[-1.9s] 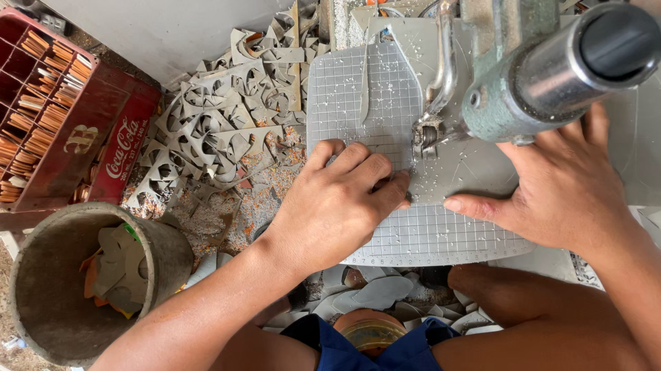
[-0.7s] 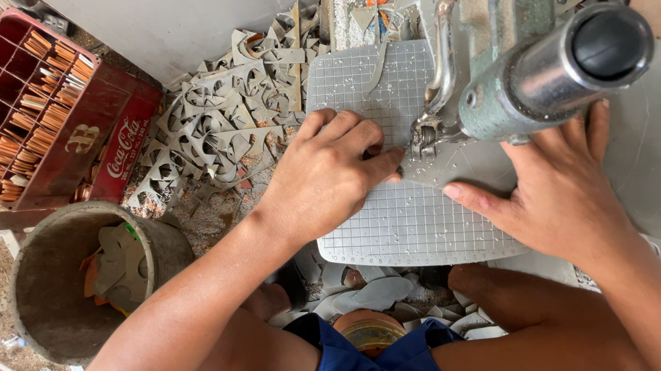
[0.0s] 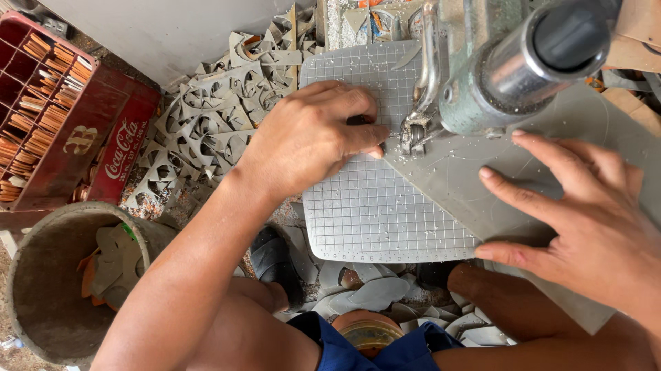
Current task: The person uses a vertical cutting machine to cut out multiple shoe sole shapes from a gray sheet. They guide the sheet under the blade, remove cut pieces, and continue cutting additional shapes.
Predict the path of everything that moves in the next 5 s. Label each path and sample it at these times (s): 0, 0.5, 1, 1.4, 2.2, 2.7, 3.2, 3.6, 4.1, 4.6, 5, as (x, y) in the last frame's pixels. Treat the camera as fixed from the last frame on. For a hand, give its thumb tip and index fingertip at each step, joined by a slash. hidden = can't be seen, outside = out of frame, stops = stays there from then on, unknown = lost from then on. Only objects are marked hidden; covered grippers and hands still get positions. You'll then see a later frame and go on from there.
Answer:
large gray sheet with traced outlines: (553, 180) (542, 197) (538, 198) (536, 200) (495, 223) (398, 262) (356, 235) (354, 235) (356, 229) (357, 219) (359, 210)
left hand: (372, 154)/(382, 137) (380, 139)/(375, 114) (379, 130)/(377, 96) (380, 122)/(380, 89) (380, 169)/(381, 143) (366, 226)/(357, 188) (413, 345)/(374, 221) (393, 291)/(395, 235) (397, 282)/(404, 224) (407, 272)/(411, 213) (410, 265)/(416, 206)
right hand: (486, 260)/(488, 183) (451, 253)/(472, 187) (442, 229)/(468, 157) (427, 200)/(453, 120) (419, 206)/(448, 130) (407, 242)/(430, 172) (407, 288)/(403, 226) (421, 267)/(426, 208) (430, 250)/(433, 194) (436, 235)/(438, 182) (441, 224)/(442, 176)

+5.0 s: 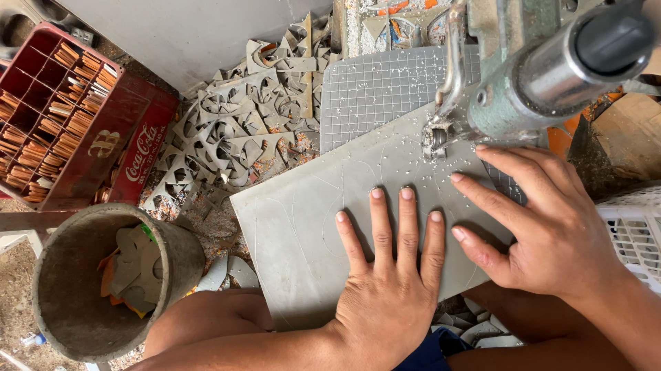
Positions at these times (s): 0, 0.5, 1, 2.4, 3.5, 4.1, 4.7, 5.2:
large gray sheet with traced outlines: (374, 214) (375, 201) (374, 190) (376, 153) (374, 131) (375, 114) (377, 101) (387, 83)
left hand: (426, 271)/(432, 211) (422, 264)/(430, 199) (433, 269)/(429, 190) (418, 251)/(408, 149) (413, 229)/(409, 131) (407, 219)/(410, 127) (399, 198)/(399, 146) (397, 183)/(397, 138)
right hand: (458, 230)/(459, 181) (457, 214)/(460, 169) (482, 192)/(470, 159) (477, 186)/(474, 146) (475, 166)/(465, 133) (473, 163)/(469, 156) (478, 160)/(467, 116) (484, 154)/(480, 128)

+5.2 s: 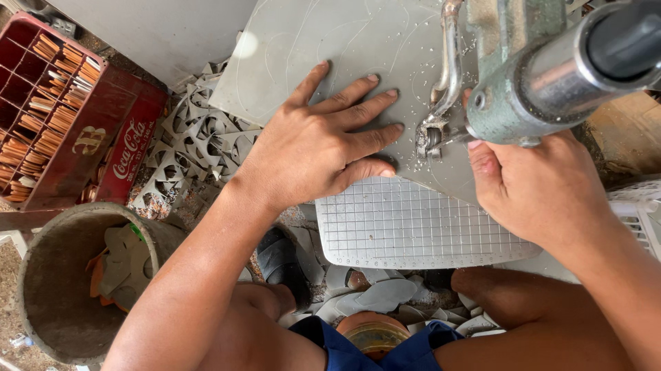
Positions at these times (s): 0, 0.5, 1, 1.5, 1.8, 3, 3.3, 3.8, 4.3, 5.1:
large gray sheet with traced outlines: (382, 77) (401, 63) (416, 55) (428, 49) (434, 44) (508, 84) (518, 87) (541, 79) (587, 128) (590, 129)
left hand: (392, 180)/(392, 134) (388, 163)/(394, 118) (386, 150)/(394, 100) (391, 134)/(397, 73) (396, 118)/(386, 52) (408, 154)/(399, 121) (434, 212)/(427, 184) (393, 204)/(408, 184) (381, 194)/(390, 171) (384, 181)/(396, 153)
right hand: (480, 150)/(476, 124) (474, 147)/(484, 157) (485, 152)/(488, 145) (480, 153)/(488, 151) (481, 151)/(501, 148) (452, 182)/(484, 121) (446, 178)/(485, 121) (489, 188)/(501, 134) (466, 212)/(483, 155) (466, 195)/(475, 142)

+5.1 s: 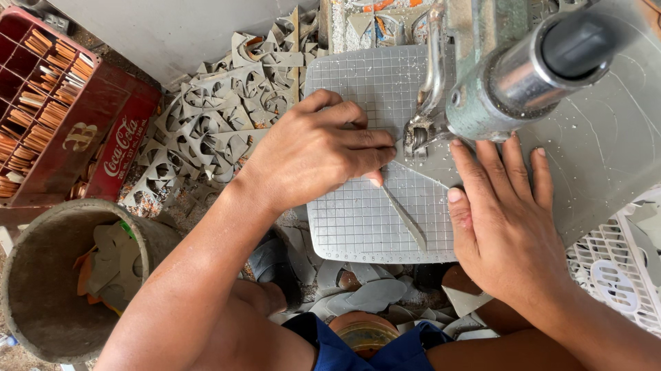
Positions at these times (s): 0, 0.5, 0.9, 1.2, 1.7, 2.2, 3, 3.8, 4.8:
large gray sheet with traced outlines: (568, 134) (568, 129) (566, 126) (568, 124) (555, 36) (395, 43) (325, 137) (322, 139) (320, 121)
cut gray sole piece: hidden hidden hidden hidden (502, 217) (421, 287) hidden hidden hidden
left hand: (374, 182)/(386, 154) (373, 172)/(387, 144) (374, 162)/(386, 137) (374, 163)/(385, 135) (377, 128)/(378, 112) (355, 221)/(359, 204) (374, 228)/(364, 178) (375, 232)/(368, 185) (370, 214)/(367, 170)
right hand: (453, 195)/(462, 145) (452, 189)/(461, 141) (450, 184)/(461, 142) (449, 182)/(464, 142) (500, 128)/(518, 130) (464, 284)/(454, 259) (460, 230)/(467, 217) (460, 231)/(463, 217) (454, 216)/(461, 206)

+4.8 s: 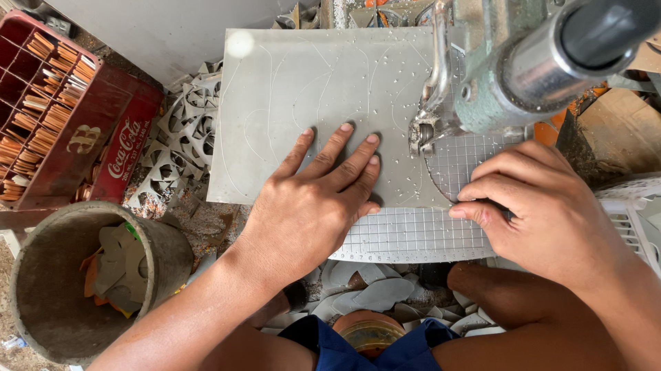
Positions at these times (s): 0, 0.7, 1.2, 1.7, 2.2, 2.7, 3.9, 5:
large gray sheet with traced outlines: (322, 118) (320, 102) (316, 95) (309, 104) (294, 139) (299, 144) (302, 158) (332, 216)
left hand: (375, 213)/(372, 167) (375, 194)/(373, 151) (375, 186)/(372, 144) (379, 187)/(370, 144) (394, 198)/(373, 152) (402, 226)/(379, 157) (384, 312)/(358, 252) (424, 329)/(376, 217)
right hand: (461, 213)/(468, 203) (466, 194)/(463, 183) (460, 185)/(466, 173) (476, 162)/(474, 151) (463, 143)/(482, 114) (476, 101)/(482, 87) (488, 105)/(470, 77) (510, 98)/(505, 85)

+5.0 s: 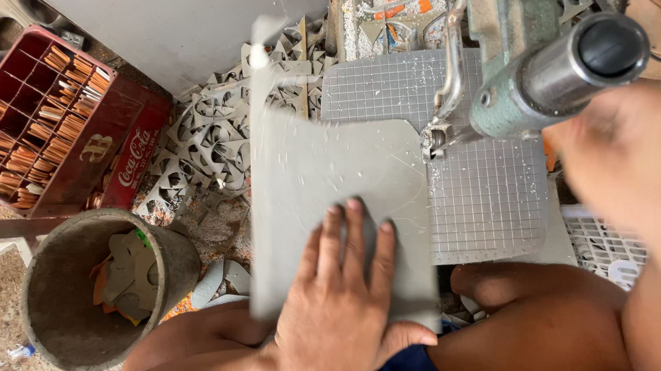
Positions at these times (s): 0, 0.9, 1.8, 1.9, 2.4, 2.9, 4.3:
large gray sheet with traced outlines: (341, 222) (441, 270) (445, 266) (444, 266) (447, 261) (447, 255) (449, 236)
left hand: (434, 333)/(385, 223) (415, 328)/(398, 224) (420, 327)/(399, 221) unknown
right hand: (514, 106)/(508, 94) (453, 280)/(473, 201) (452, 271)/(470, 193) (453, 272)/(470, 192) (456, 259)/(472, 191) (459, 246)/(474, 183) (457, 228)/(475, 167)

